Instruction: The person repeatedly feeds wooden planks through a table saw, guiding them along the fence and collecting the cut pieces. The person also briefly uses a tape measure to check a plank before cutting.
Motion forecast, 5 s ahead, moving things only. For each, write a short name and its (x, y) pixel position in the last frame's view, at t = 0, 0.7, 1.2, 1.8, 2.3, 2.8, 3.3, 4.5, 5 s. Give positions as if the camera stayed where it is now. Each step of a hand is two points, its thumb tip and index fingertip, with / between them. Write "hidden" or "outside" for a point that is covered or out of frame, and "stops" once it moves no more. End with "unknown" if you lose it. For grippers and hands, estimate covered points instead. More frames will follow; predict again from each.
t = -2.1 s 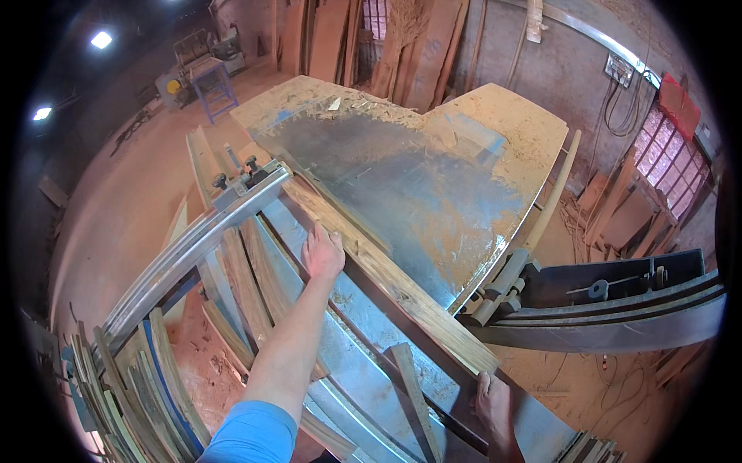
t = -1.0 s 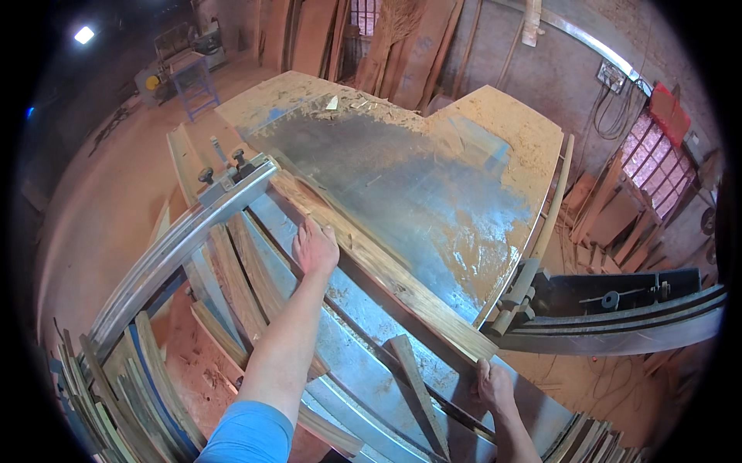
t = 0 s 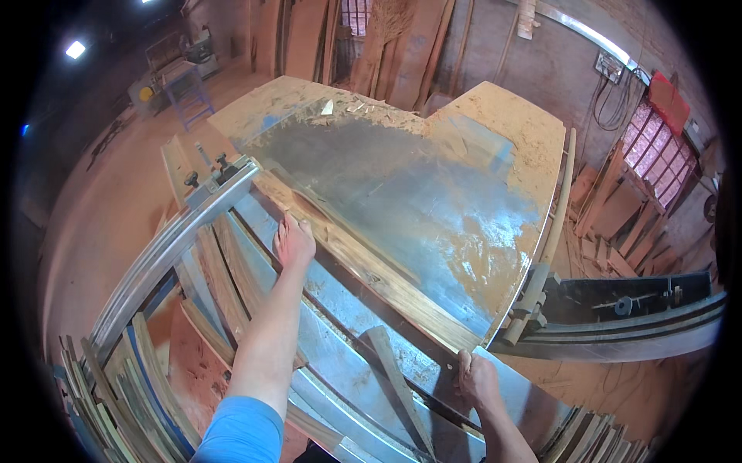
long rough-edged wooden plank: (354, 252) (342, 242) (337, 241) (319, 228) (305, 218) (294, 208) (288, 202) (254, 200) (262, 203)
metal sliding saw table with crosscut fence: (420, 388) (408, 378) (394, 368) (363, 349) (330, 325) (311, 305) (302, 295) (298, 307) (299, 301)
left hand: (304, 222)/(285, 213) (298, 216)/(281, 207) (290, 211)/(275, 203) (277, 198)/(265, 192) (263, 187)/(253, 180) (254, 178)/(249, 178) (252, 173)/(244, 170) (298, 250)/(298, 263) (257, 204)/(252, 213)
right hand: (464, 353)/(463, 369) (454, 344)/(451, 361) (441, 337)/(440, 352) (412, 319)/(413, 330) (381, 298)/(385, 306) (364, 289)/(366, 290) (351, 272)/(356, 280) (283, 287)/(293, 291) (303, 328)/(312, 323)

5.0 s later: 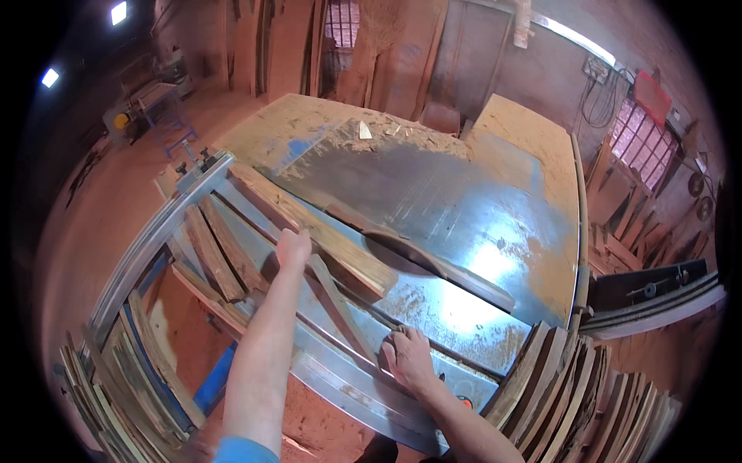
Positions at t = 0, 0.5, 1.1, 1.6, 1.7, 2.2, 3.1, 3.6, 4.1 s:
long rough-edged wooden plank: (311, 228) (309, 228) (298, 263) (289, 313) (288, 321) (297, 345) (321, 384) (401, 437) (650, 437)
metal sliding saw table with crosscut fence: (377, 322) (374, 319) (377, 316) (380, 315) (380, 315) (394, 324) (413, 332) (419, 327) (419, 327)
left hand: (308, 230)/(299, 239) (316, 213)/(294, 218) (272, 234)/(284, 232) (265, 304)/(282, 289) (266, 319)/(284, 299) (305, 373)/(290, 330) (341, 416)/(310, 374) outside/(407, 419) outside/(518, 448)
right hand: (386, 346)/(392, 340) (389, 355)/(392, 347) (392, 351)/(394, 339) (398, 349)/(399, 341) (400, 350)/(400, 342) (408, 355)/(409, 348) (441, 371)/(442, 367) outside/(472, 429) unknown

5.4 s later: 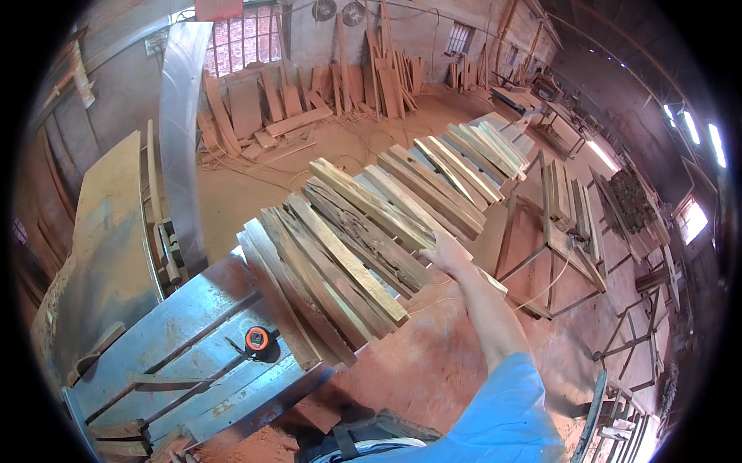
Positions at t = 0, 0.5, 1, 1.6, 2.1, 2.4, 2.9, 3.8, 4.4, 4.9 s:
long rough-edged wooden plank: (400, 226) (417, 236) (417, 238) (414, 239) (417, 240) (415, 242) (415, 243) (421, 248) (419, 242) (424, 245)
left hand: (188, 454)/(173, 447) (202, 453)/(196, 446) (213, 461)/(202, 451) (208, 453)/(199, 446) (211, 455)/(204, 449) (210, 454)/(203, 449) (215, 454)/(211, 448) (233, 442)/(220, 433) (280, 445)/(267, 436) (303, 439)/(289, 432)
right hand: (421, 251)/(433, 241) (435, 242)/(426, 256) (439, 243)/(427, 260) (430, 246)/(423, 266) (432, 250)/(425, 263) (429, 255)/(426, 269) (434, 267)/(432, 269) (480, 310)/(473, 317) (480, 312)/(471, 325) (482, 326)/(476, 332)

